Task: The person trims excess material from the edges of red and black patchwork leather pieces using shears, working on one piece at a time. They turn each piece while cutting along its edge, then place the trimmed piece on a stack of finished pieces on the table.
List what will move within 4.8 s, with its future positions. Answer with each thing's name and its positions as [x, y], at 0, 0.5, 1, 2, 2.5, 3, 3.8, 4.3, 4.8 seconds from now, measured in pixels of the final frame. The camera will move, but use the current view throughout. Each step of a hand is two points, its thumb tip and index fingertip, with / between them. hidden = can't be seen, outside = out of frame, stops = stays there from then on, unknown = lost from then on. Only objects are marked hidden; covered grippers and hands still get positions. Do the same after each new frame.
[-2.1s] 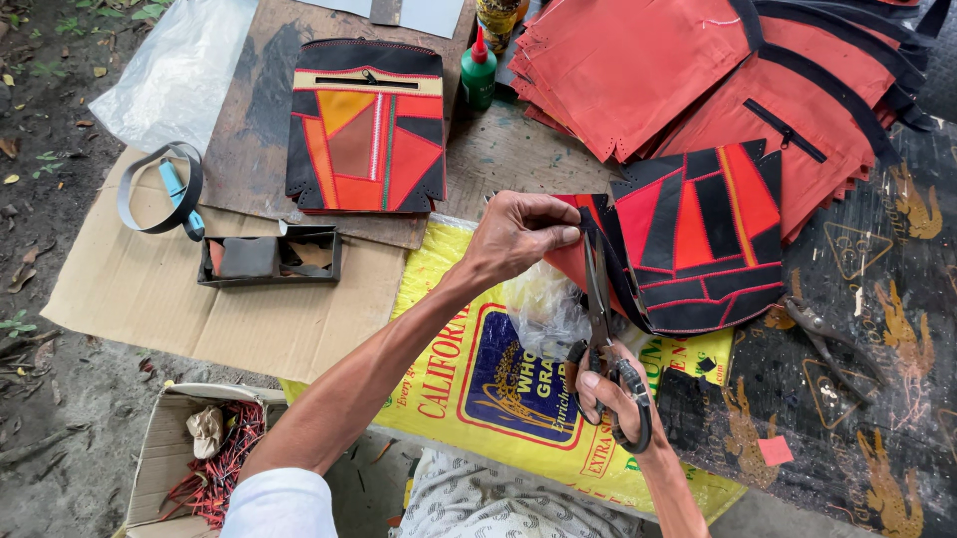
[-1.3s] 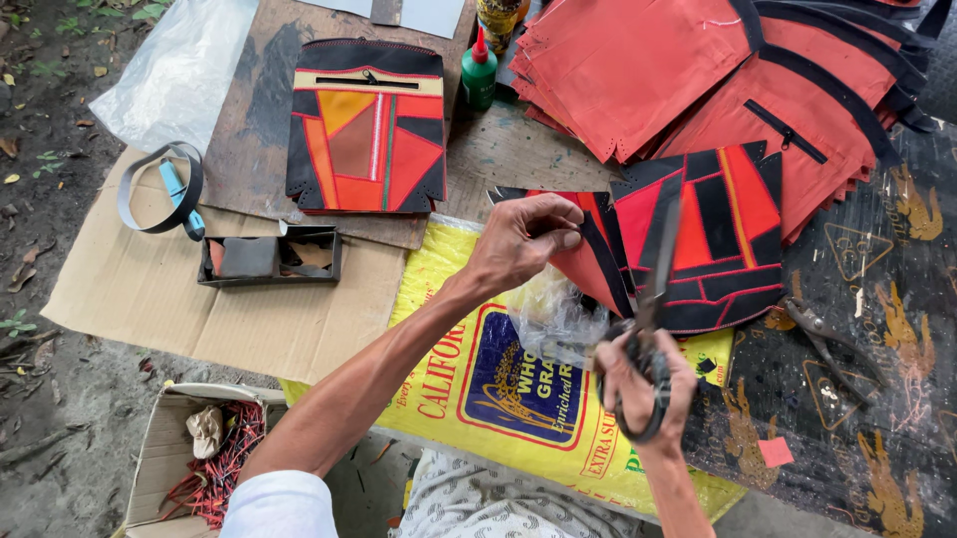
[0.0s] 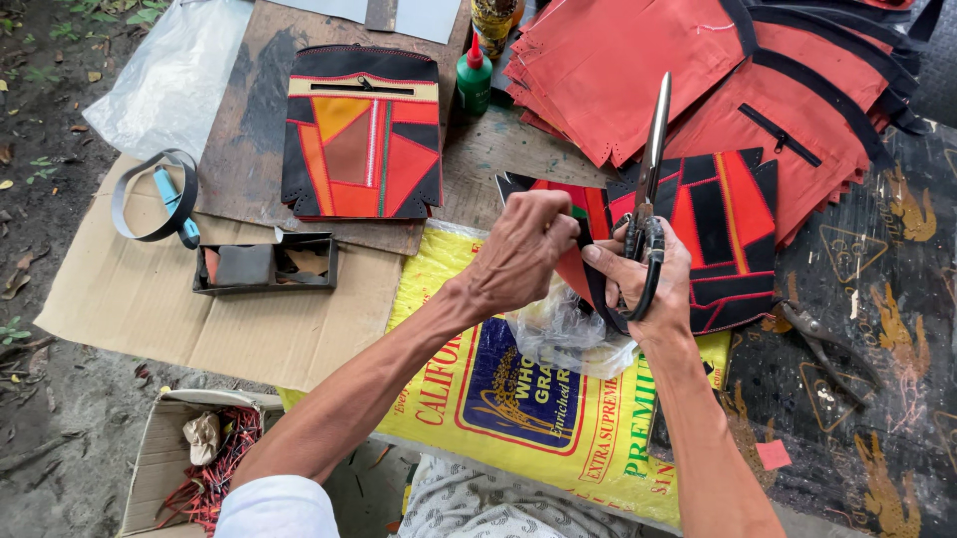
large black-handled shears: [643, 217] [635, 221] [627, 220] [716, 316] [661, 348] [753, 393] [758, 429] [755, 413] [768, 407]
red and black two-panel patchwork leather piece: [640, 239] [641, 243] [640, 244] [502, 230] [514, 252] [529, 227] stops
left hand: [559, 245]/[562, 230] [543, 263]/[538, 254] [508, 333]/[493, 337] [383, 176]/[375, 165] [504, 349]/[446, 290] [606, 332]/[596, 297] [652, 309]/[647, 270] [656, 311]/[650, 273] [657, 315]/[652, 277]
right hand: [589, 252]/[621, 236] [581, 254]/[612, 239] [573, 255]/[604, 238] [667, 334]/[677, 345] [622, 362]/[626, 368] [701, 402]/[728, 406] [750, 453]/[799, 441] [772, 436]/[810, 432] [786, 426]/[823, 423]

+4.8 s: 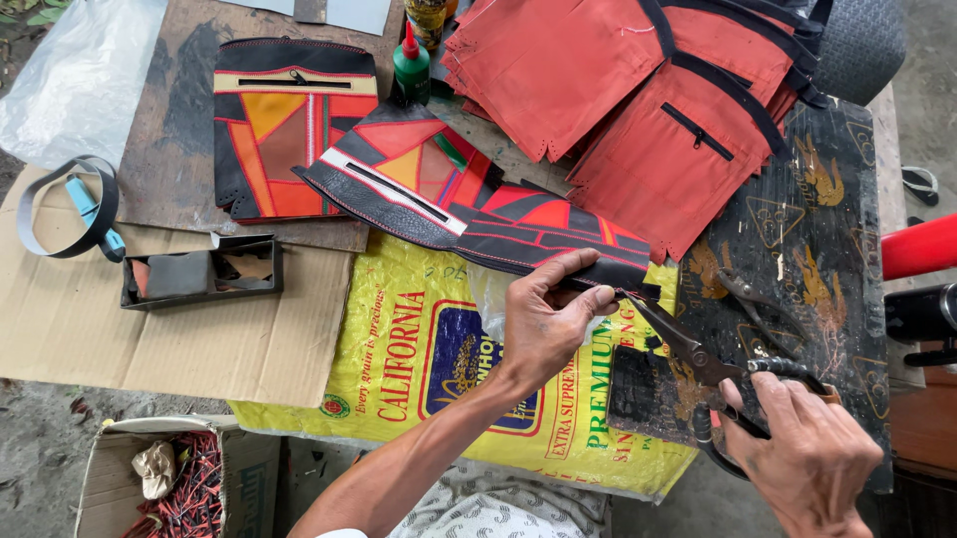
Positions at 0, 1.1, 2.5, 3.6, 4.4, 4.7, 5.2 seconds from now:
large black-handled shears: [713, 369] [720, 355] [674, 293] [685, 274] [698, 265] [755, 278] [683, 322]
red and black two-panel patchwork leather piece: [478, 209] [471, 203] [448, 169] [450, 172] [449, 171] [448, 172] [481, 245]
left hand: [607, 291]/[600, 255] [570, 274]/[581, 258] [580, 194]/[578, 223] [587, 192]/[585, 220] [588, 190]/[586, 222] [592, 193]/[588, 224] [478, 322]/[475, 305]
right hand: [730, 385]/[761, 378] [673, 374]/[699, 372] [669, 323]/[707, 308] [678, 292]/[721, 286] [708, 278]/[735, 284] [713, 287]/[729, 296] [649, 334]/[658, 336]

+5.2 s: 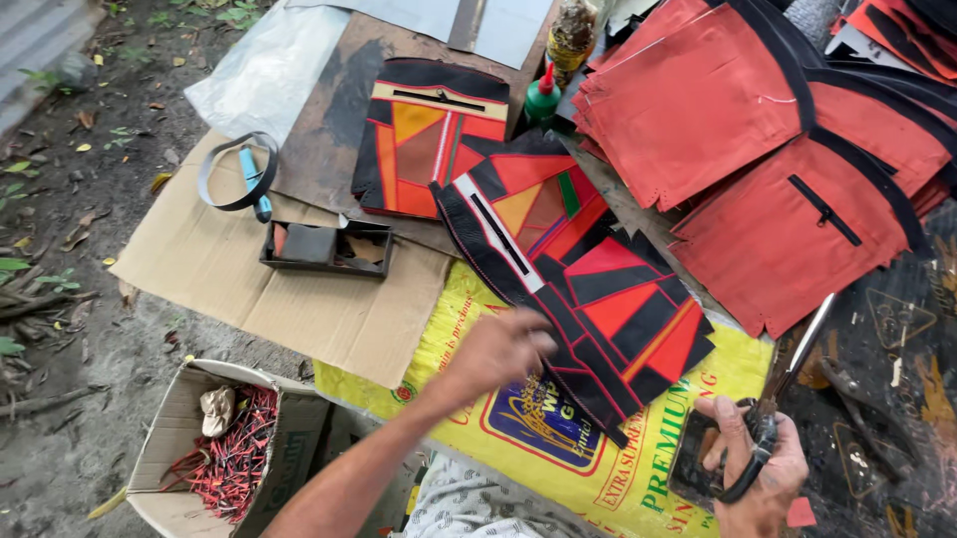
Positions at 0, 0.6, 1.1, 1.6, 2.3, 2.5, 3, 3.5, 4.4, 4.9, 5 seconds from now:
large black-handled shears: [769, 403] [706, 386] [725, 396] [756, 379] [799, 360] [806, 355] [830, 396] [738, 516] [733, 500] stops
red and black two-panel patchwork leather piece: [568, 276] [570, 275] [579, 286] [606, 175] [623, 209] [625, 208] [632, 231] [613, 233] stops
left hand: [550, 349]/[549, 333] [492, 241]/[477, 226] [556, 296]/[561, 270] [591, 196]/[580, 189] [596, 238]/[606, 233] [639, 270]/[642, 258] [708, 323]/[712, 307] [706, 343]/[728, 336] [698, 354]/[733, 372] [695, 354]/[728, 372] [693, 355]/[723, 373]
right hand: [726, 406]/[735, 411] [674, 386]/[699, 400] [683, 392]/[705, 408] [711, 384]/[711, 398] [749, 334]/[765, 335] [735, 337]/[767, 351] [777, 389]/[782, 403] [711, 526]/[692, 516] [697, 494]/[698, 509] [696, 497]/[703, 520] [697, 499]/[702, 523]

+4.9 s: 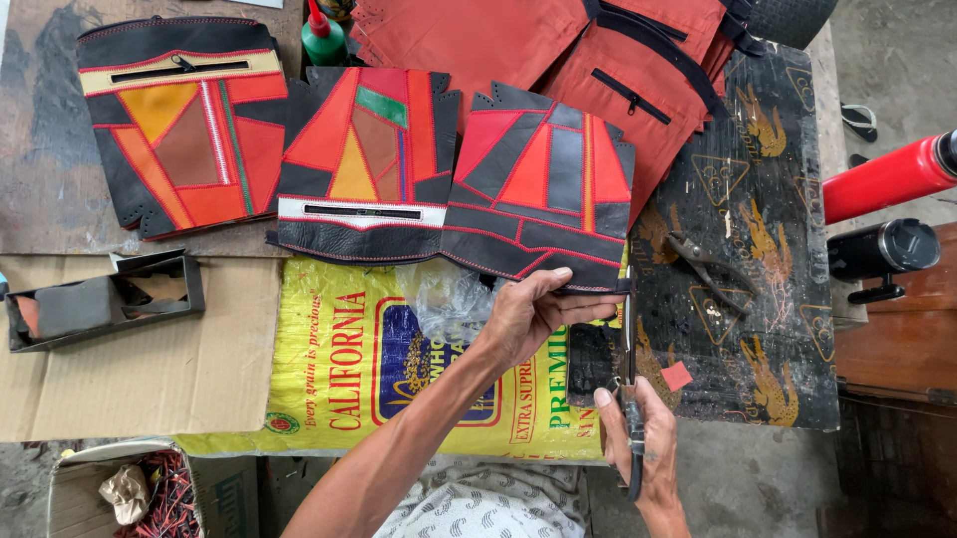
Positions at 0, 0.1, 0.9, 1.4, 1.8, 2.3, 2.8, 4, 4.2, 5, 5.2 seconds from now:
large black-handled shears: [630, 386] [629, 388] [652, 336] [637, 341] stops
red and black two-panel patchwork leather piece: [453, 176] [451, 178] [445, 201] [466, 219] [386, 244] [388, 250] [428, 186] [413, 297] [406, 292] [396, 334] [393, 333]
small black zipper slider: hidden hidden hidden hidden hidden hidden hidden [546, 275] [578, 265] [504, 265] [516, 255]
left hand: [562, 270]/[596, 275] [561, 272]/[593, 278] [518, 286]/[517, 246] [323, 183]/[383, 105] [310, 222]/[371, 152] [332, 220]/[373, 188] [262, 77]/[249, 83] [477, 237]/[457, 211] [485, 237]/[479, 212] [444, 268]/[426, 265] [442, 268]/[428, 266]
right hand: [600, 394]/[611, 409] [602, 395]/[611, 413] [655, 357]/[686, 336] [561, 219]/[613, 107] [550, 198]/[560, 119] [492, 183]/[465, 165] [563, 110]/[578, 127] [550, 287]/[549, 275] [571, 273]/[563, 270] [506, 265]/[502, 257] [476, 267]/[459, 260]

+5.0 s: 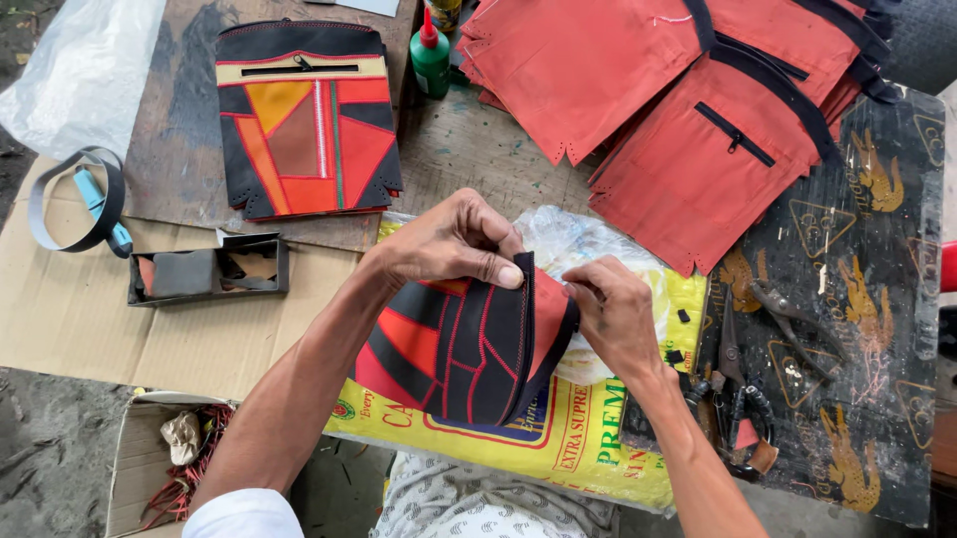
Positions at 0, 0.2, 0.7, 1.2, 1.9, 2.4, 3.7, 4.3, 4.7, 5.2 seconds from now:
red and black two-panel patchwork leather piece: [456, 341] [453, 339] [466, 338] [487, 320] [485, 321] [478, 319] [462, 270] [560, 298] [568, 289] [556, 298]
small black zipper slider: [570, 287] [584, 279] [622, 257] [664, 233] [595, 261] [590, 260] hidden [581, 170] [598, 165] [591, 194]
left hand: [516, 285]/[498, 279] [515, 286]/[499, 281] [538, 275]/[529, 275] [583, 271]/[582, 270] [583, 271]/[577, 279] [581, 268]/[583, 268] outside/[272, 11] [567, 192]/[560, 195] [582, 198]/[577, 196] [569, 221]/[562, 220]
right hand: [572, 288]/[569, 279] [541, 285]/[525, 276] [546, 279]/[540, 265] [677, 231]/[665, 221] [609, 260]/[600, 250] [601, 264]/[595, 249] [720, 198]/[719, 188] [622, 205]/[614, 190] [612, 222]/[646, 143] [609, 237]/[621, 161]

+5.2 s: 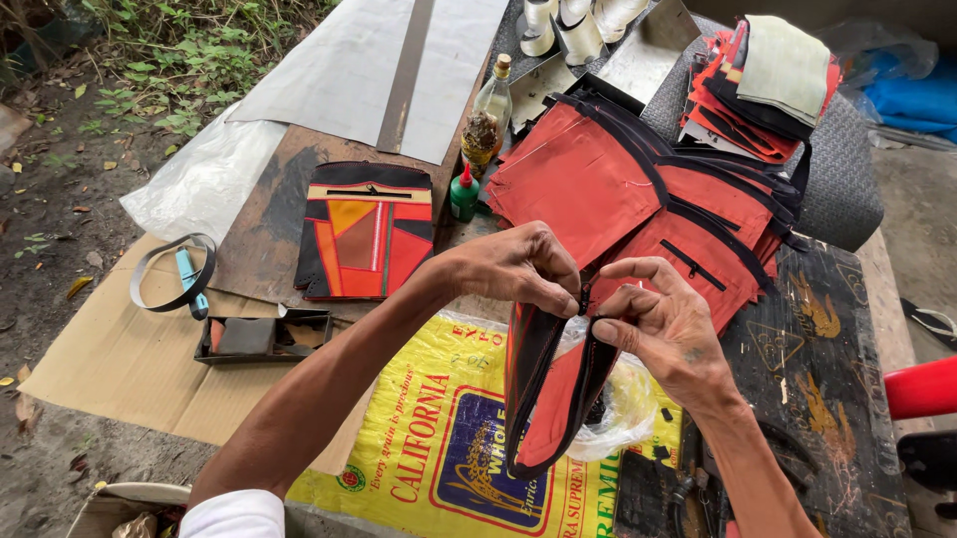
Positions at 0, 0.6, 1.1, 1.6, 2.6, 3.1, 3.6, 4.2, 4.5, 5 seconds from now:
small black zipper slider: [585, 294] [586, 323] [583, 327] [583, 319] [581, 316] [584, 314] [586, 313] [592, 301] [594, 298] [590, 293]
left hand: [568, 313]/[562, 313] [568, 330]/[569, 329] [565, 336]/[561, 337] [571, 327]/[573, 326] [572, 319]/[574, 319] [571, 316]/[579, 314] [574, 314]/[577, 314] [586, 300]/[584, 301] [582, 296]/[582, 298] [584, 288]/[582, 292]
right hand: [599, 328]/[606, 274] [590, 346]/[608, 290] [590, 338]/[598, 300] [594, 333]/[594, 312] [590, 331]/[585, 308] [594, 326]/[591, 307] [597, 323]/[594, 306] [603, 295]/[603, 296] [606, 302]/[614, 283] [597, 294]/[602, 289]

